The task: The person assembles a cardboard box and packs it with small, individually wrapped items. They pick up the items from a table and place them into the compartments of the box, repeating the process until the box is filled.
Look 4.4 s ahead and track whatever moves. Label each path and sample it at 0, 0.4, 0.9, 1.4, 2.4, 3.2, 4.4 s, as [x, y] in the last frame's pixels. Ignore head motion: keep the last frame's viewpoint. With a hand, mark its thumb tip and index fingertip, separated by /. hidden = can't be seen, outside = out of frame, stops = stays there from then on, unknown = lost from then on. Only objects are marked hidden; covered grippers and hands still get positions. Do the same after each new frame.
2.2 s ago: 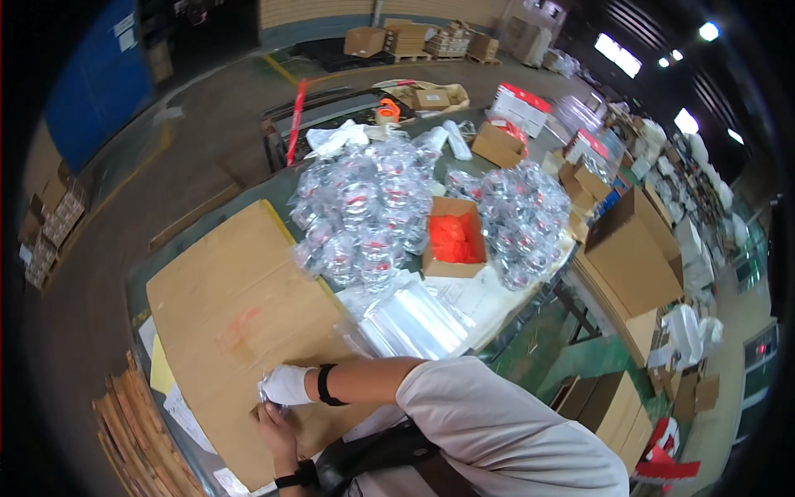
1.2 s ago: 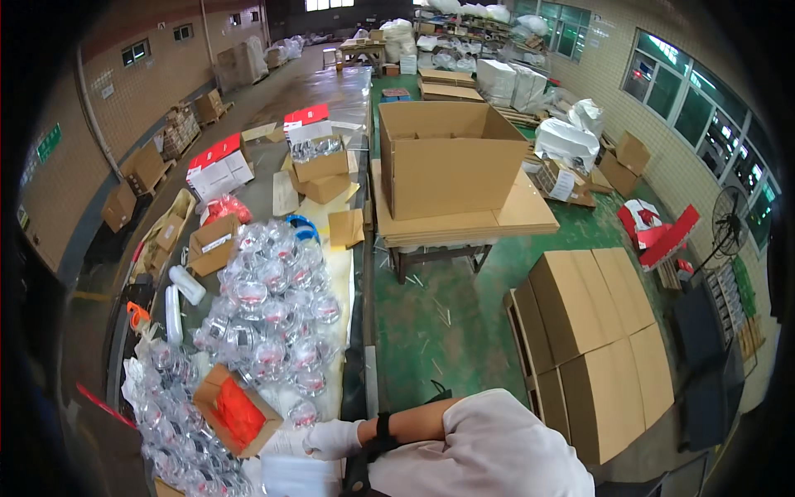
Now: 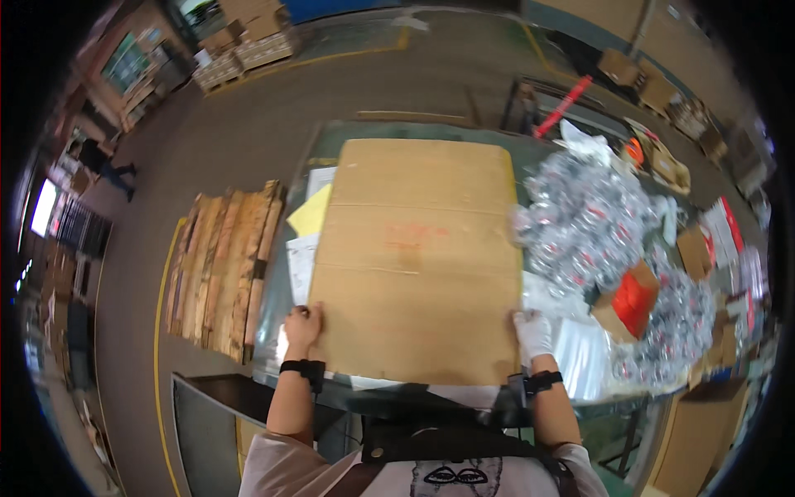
flat cardboard sheet: [416, 255] [413, 248] [372, 282] [426, 344] outside outside outside
left hand: [317, 304]/[304, 310] [298, 286]/[310, 300] [254, 332]/[262, 337] [292, 406]/[309, 410] [498, 472]/[486, 467] [562, 461]/[550, 463] [597, 463]/[584, 467]
right hand: [516, 310]/[525, 317] [514, 299]/[517, 315] [475, 332]/[482, 339] [544, 412]/[547, 406] outside outside outside

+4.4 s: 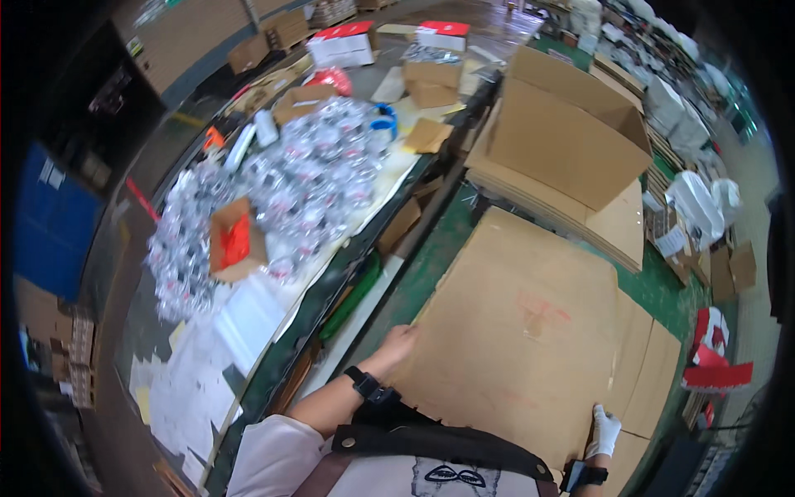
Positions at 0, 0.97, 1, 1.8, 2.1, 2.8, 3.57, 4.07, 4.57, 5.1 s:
flat cardboard sheet: [522, 335] [315, 419] [309, 421] [275, 460] hidden hidden hidden hidden hidden hidden
cardboard box with dividers: [571, 130] [571, 130] [571, 130] [571, 130] [571, 130] [571, 130] [571, 130] [551, 131] [549, 138] [549, 104]
left hand: [420, 327]/[422, 340] [284, 482]/[296, 481] [281, 483]/[293, 482] [268, 456]/[270, 449] [315, 462]/[317, 457] [339, 346]/[339, 349] [514, 148]/[515, 134] [511, 109]/[512, 98] [510, 104]/[512, 98] [487, 116]/[484, 105]
right hand: [597, 405]/[595, 415] [394, 383]/[399, 382] [383, 382]/[389, 381] [307, 387]/[311, 380] [356, 400]/[362, 394] [466, 340]/[468, 336] [549, 314]/[549, 319] [618, 160]/[617, 151] [608, 165]/[607, 166] [593, 15]/[590, 17]

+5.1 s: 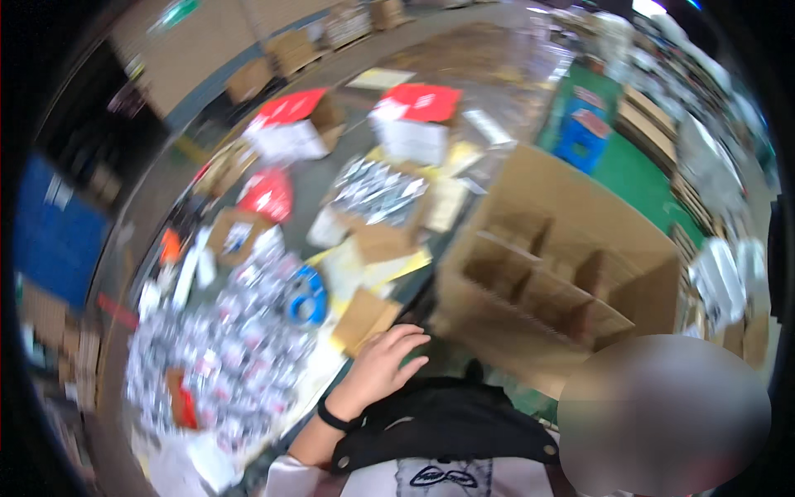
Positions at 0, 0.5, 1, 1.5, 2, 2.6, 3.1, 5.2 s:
cardboard box with dividers: [556, 276] [550, 269] [544, 264] stops
bunch of bagged chrome parts: hidden hidden [256, 328] [212, 337] [216, 333] [506, 228] stops
bunch of bagged chrome parts: hidden [202, 345] [207, 349] [250, 405] [270, 385] [293, 328] [446, 237] hidden
left hand: [423, 361]/[423, 338] [262, 419]/[258, 416] [228, 347]/[202, 344] [240, 399]/[232, 377] [259, 376]/[247, 371] [325, 347]/[317, 321] [459, 254]/[435, 231] [287, 352]/[257, 361]

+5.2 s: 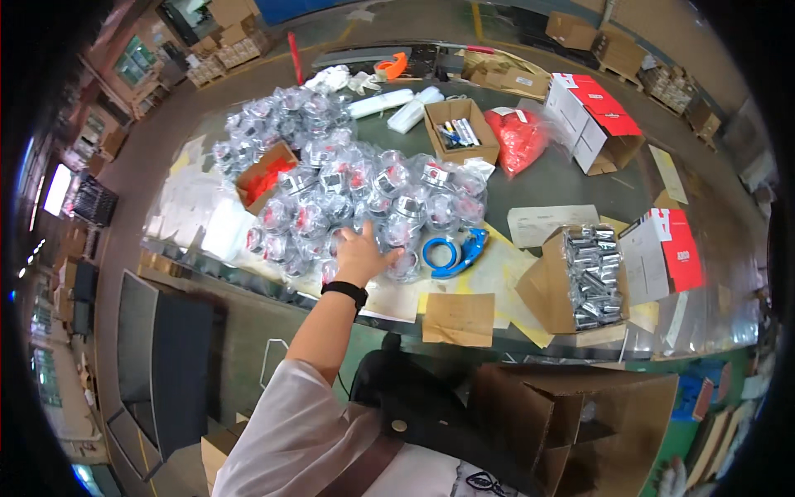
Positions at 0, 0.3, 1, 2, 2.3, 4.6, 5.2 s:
bunch of bagged chrome parts: [402, 263] [402, 263] [415, 285] [590, 486] [571, 440] hidden hidden
bunch of bagged chrome parts: [354, 242] [362, 256] [401, 282] hidden hidden hidden hidden
bunch of bagged chrome parts: hidden hidden hidden hidden hidden [339, 276] [311, 245]
left hand: [390, 254]/[362, 227] [363, 263]/[352, 224] [386, 312]/[381, 283] [356, 303]/[364, 278] [386, 362]/[400, 330] [357, 287]/[336, 256] [321, 273]/[310, 232]

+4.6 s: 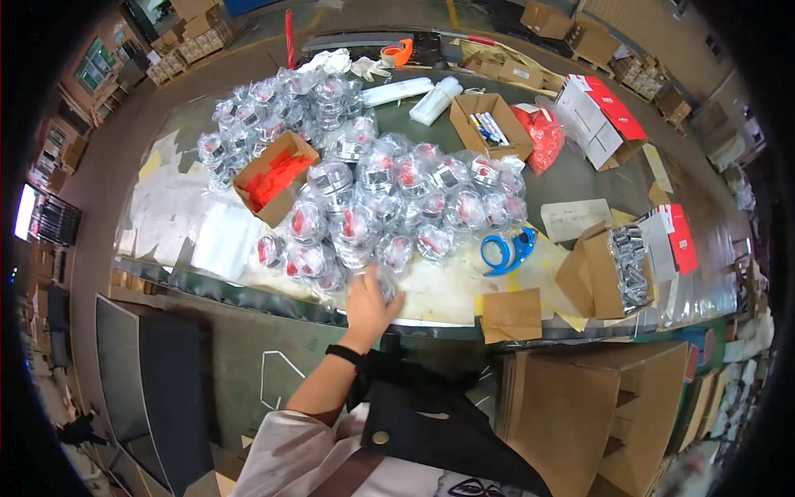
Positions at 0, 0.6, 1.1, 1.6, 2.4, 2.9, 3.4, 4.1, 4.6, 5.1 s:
bunch of bagged chrome parts: hidden [412, 265] [448, 301] outside [606, 461] stops
bunch of bagged chrome parts: [376, 286] [352, 256] [361, 243] [527, 354] [646, 461] [621, 447] [571, 470] [579, 464] hidden hidden
left hand: [398, 295]/[371, 264] [369, 287]/[350, 241] [363, 265]/[352, 234] [521, 369]/[521, 320] [631, 474]/[644, 457] [631, 450]/[622, 444] [625, 477]/[627, 462] [586, 465]/[595, 453] [434, 242]/[412, 223] [466, 225]/[447, 189]

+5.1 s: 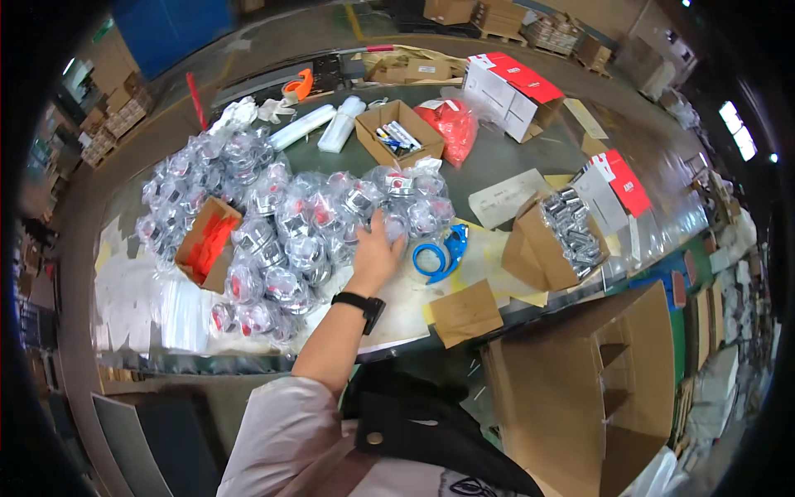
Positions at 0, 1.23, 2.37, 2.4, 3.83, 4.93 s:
bunch of bagged chrome parts: [390, 229] [402, 258] [538, 347] [538, 348] [552, 344] hidden
bunch of bagged chrome parts: hidden [367, 196] [488, 347] [483, 350] [530, 361] hidden
left hand: [399, 241]/[372, 211] [381, 216]/[374, 213] [493, 367]/[466, 332] [489, 370]/[460, 333] [609, 354]/[598, 324] [386, 271]/[364, 245]

